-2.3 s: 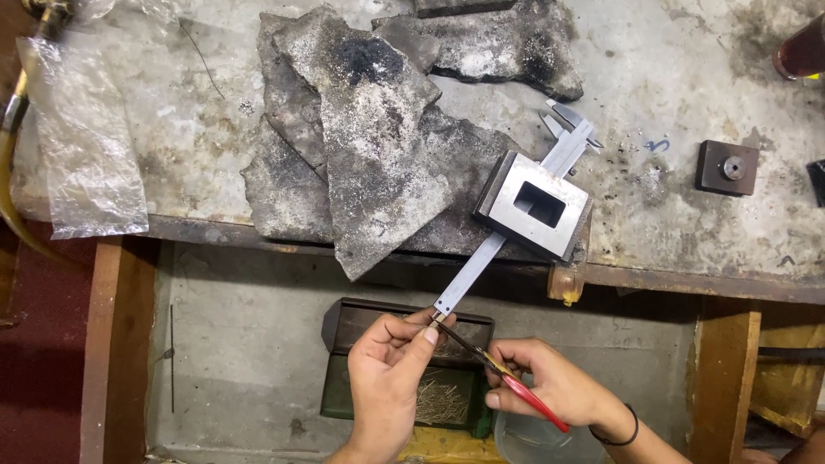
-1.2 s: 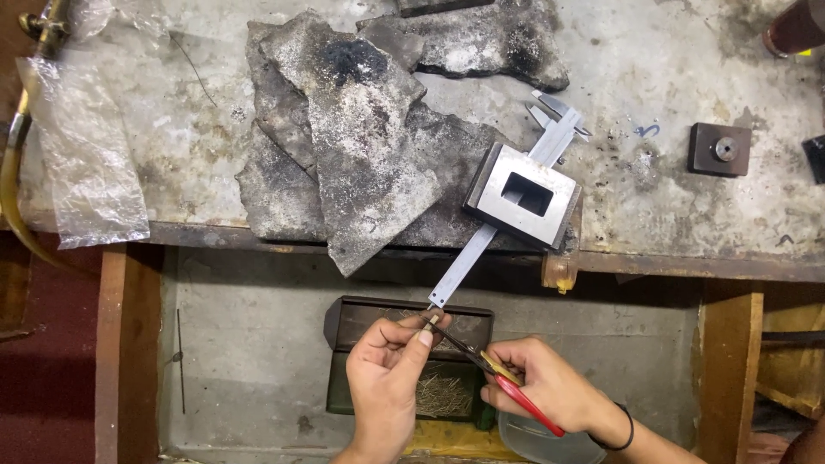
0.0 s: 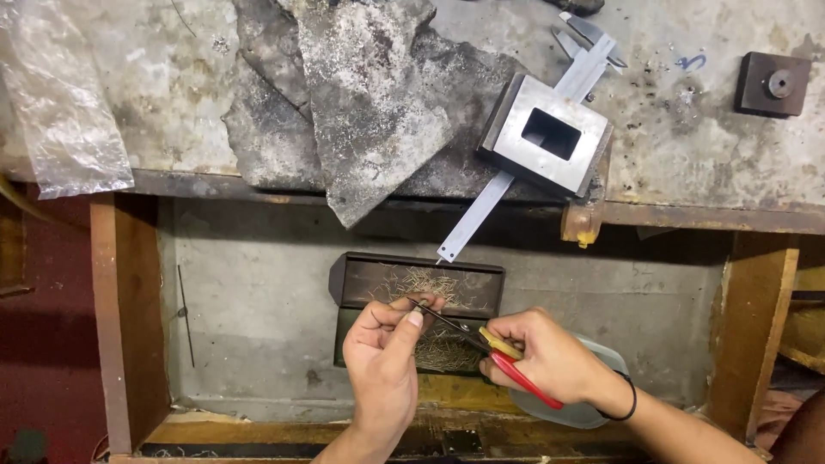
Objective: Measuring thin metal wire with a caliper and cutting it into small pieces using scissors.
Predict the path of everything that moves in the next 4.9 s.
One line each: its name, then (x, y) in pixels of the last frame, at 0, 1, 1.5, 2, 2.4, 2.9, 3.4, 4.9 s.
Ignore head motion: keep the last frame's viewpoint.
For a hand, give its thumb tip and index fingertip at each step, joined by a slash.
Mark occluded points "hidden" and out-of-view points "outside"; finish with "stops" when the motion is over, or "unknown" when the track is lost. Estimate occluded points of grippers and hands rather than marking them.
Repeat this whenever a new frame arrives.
scissors with red and yellow handles: (487, 345) (479, 324) (476, 326) (470, 324) (483, 319) (521, 347) (538, 359) (550, 302)
small bundle of thin metal wires: (420, 307) (409, 285) (405, 288) (402, 298) (395, 308) (449, 359) (484, 375) hidden
left hand: (416, 315)/(408, 323) (408, 294)/(398, 304) (404, 296)/(396, 306) (398, 309)/(390, 322) (393, 322)/(391, 330) (445, 364)/(437, 372) (483, 378)/(474, 387) (453, 378)/(446, 386)
right hand: (479, 364)/(519, 364) (466, 351)/(506, 345) (469, 350)/(504, 344) (465, 347)/(498, 350) (481, 348)/(526, 342) (480, 373)/(509, 365) (496, 380)/(526, 378) (582, 323)/(591, 311)

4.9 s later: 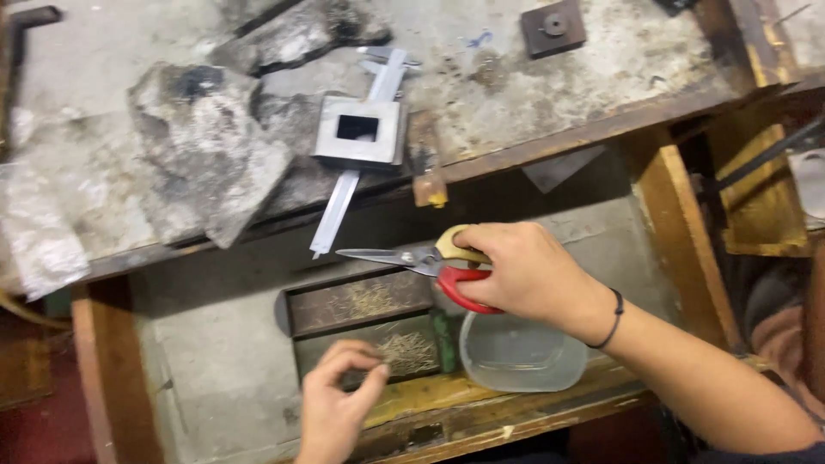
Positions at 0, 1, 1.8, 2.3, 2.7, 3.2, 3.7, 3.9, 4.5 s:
scissors with red and yellow handles: (428, 263) (468, 225) (466, 224) (469, 221) (470, 213) (489, 192) (488, 194) (484, 202) (481, 207)
left hand: (387, 367)/(383, 376) (489, 349)/(501, 338) (491, 356)/(504, 351) (533, 383)/(520, 367) (554, 395)/(531, 367) (544, 393)/(524, 375) (536, 378)/(526, 373) (529, 370)/(524, 379) (518, 372)/(527, 379)
right hand: (464, 273)/(467, 260) (495, 245)/(503, 219) (484, 251)/(500, 218) (487, 245)/(503, 216) (493, 238)/(502, 210) (512, 213)/(519, 189) (506, 217)/(524, 192) (505, 226)/(524, 199) (507, 227)/(525, 203)

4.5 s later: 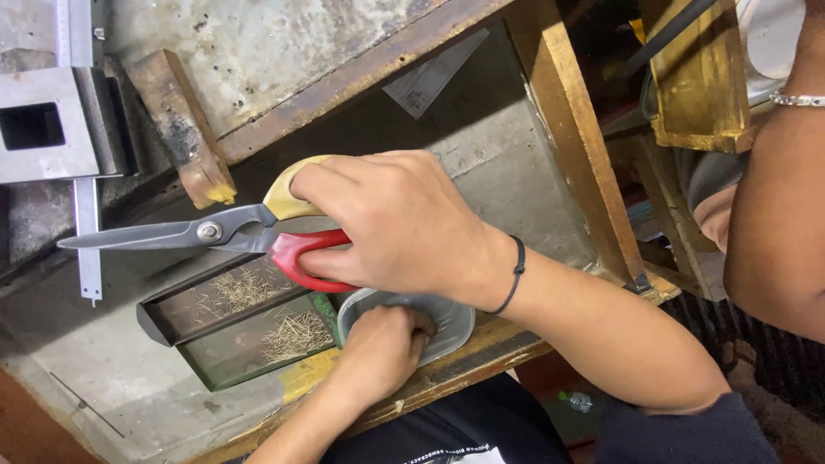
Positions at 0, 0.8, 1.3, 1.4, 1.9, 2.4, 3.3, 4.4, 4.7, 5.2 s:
scissors with red and yellow handles: (239, 231) (243, 227) (241, 230) (243, 233) (245, 234) (260, 243) (368, 449) (354, 460) (336, 460) (337, 461)
small bundle of thin metal wires: hidden hidden hidden hidden hidden hidden (346, 360) (324, 388) (313, 384) (314, 380)
left hand: (419, 338)/(433, 339) (418, 336)/(426, 341) (420, 332)/(418, 338) (418, 337)/(416, 337) (416, 337)/(424, 336) (410, 328)/(424, 297) (344, 363)/(330, 355) (339, 392)/(342, 356) (331, 382)/(329, 373) (326, 379)/(334, 375)
right hand: (301, 238)/(310, 204) (301, 241)/(316, 198) (305, 240)/(311, 203) (303, 242)/(305, 203) (301, 243)/(305, 206) (334, 257)/(321, 230) (327, 427)/(354, 418) (319, 418)/(333, 420) (300, 416)/(316, 416) (303, 409)/(318, 416)

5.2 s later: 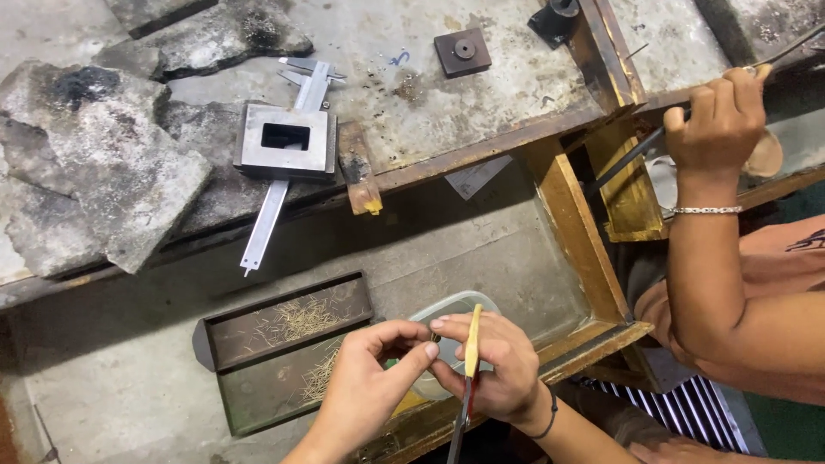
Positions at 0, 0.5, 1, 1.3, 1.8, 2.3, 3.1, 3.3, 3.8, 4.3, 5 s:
scissors with red and yellow handles: (467, 392) (500, 368) (477, 390) (461, 388) (417, 380) (371, 381) (368, 290) (362, 289) (375, 275) (378, 275) (372, 279)
small bundle of thin metal wires: (434, 339) (437, 339) (437, 342) (420, 346) (387, 342) (338, 341) (320, 323) (326, 324) (336, 319) stops
left hand: (435, 347)/(440, 346) (437, 350)/(438, 344) (437, 351)/(439, 351) (416, 358)/(412, 351) (384, 351)/(381, 353) (341, 348)/(345, 348) (321, 329)/(327, 328) (324, 328)/(337, 328) (336, 326)/(342, 317) (334, 335)/(335, 336) (338, 331)/(339, 329)
right hand: (430, 358)/(456, 349) (445, 376)/(473, 340) (432, 365)/(463, 352) (428, 363)/(446, 352) (394, 368)/(402, 347) (337, 364)/(350, 350) (327, 319)/(340, 295) (329, 319)/(341, 295) (339, 309)/(354, 285) (342, 308)/(359, 286) (335, 311)/(353, 288)

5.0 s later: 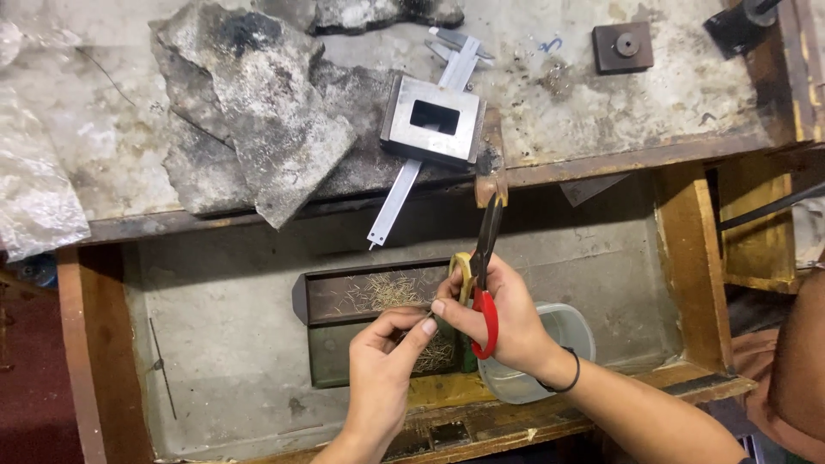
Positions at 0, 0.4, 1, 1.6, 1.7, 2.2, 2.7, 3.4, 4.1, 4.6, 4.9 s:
scissors with red and yellow handles: (478, 281) (458, 265) (424, 258) (492, 268) (497, 265) (498, 263) (500, 263) (482, 273) (462, 303) (454, 294) (451, 292)
small bundle of thin metal wires: (431, 314) (410, 311) (383, 299) (370, 275) (375, 268) (374, 260) stops
left hand: (433, 324)/(432, 322) (410, 321)/(408, 320) (387, 309)/(383, 310) (369, 283)/(369, 291) (375, 277)/(372, 283) (372, 268)/(369, 275) stops
right hand: (435, 304)/(456, 286) (415, 297)/(434, 276) (384, 290)/(401, 266) (452, 273)/(472, 255) (458, 269)/(480, 249) (461, 269)/(482, 246) (461, 269)/(483, 246) (454, 287)/(466, 259) (451, 333)/(481, 315) (443, 323)/(467, 309) (440, 321)/(466, 306)

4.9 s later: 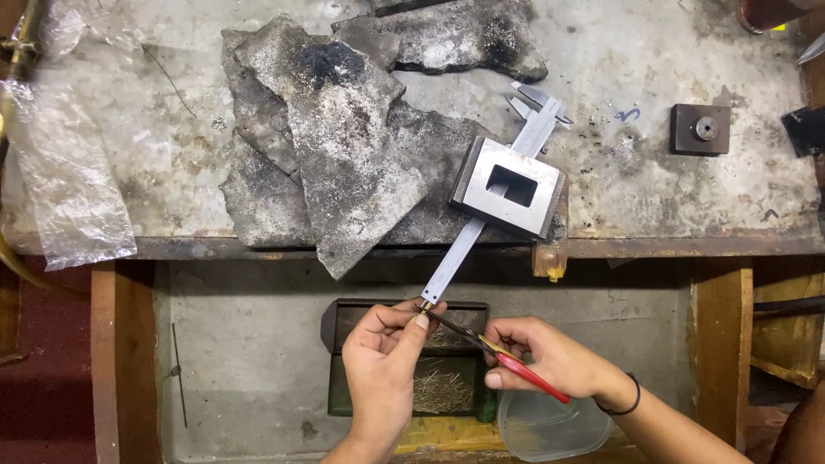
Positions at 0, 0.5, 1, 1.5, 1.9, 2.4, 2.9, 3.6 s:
scissors with red and yellow handles: (492, 349) (492, 359) (485, 380) (478, 368) (495, 359) (517, 375) (520, 381) (543, 352)
small bundle of thin metal wires: (427, 308) (427, 318) (426, 346) (412, 359) (419, 365) (498, 391) (502, 402) hidden
left hand: (424, 318)/(422, 322) (425, 325)/(423, 334) (423, 353)/(416, 365) (410, 367)/(404, 376) (417, 374)/(415, 370) (496, 396)/(492, 400) (498, 407)/(497, 413) (542, 439)/(532, 431)
right hand: (480, 380)/(504, 365) (476, 383)/(514, 376) (483, 403)/(526, 396) (478, 397)/(523, 389) (513, 385)/(515, 356) (512, 403)/(533, 380) (521, 412)/(537, 385) (586, 365)/(585, 339)

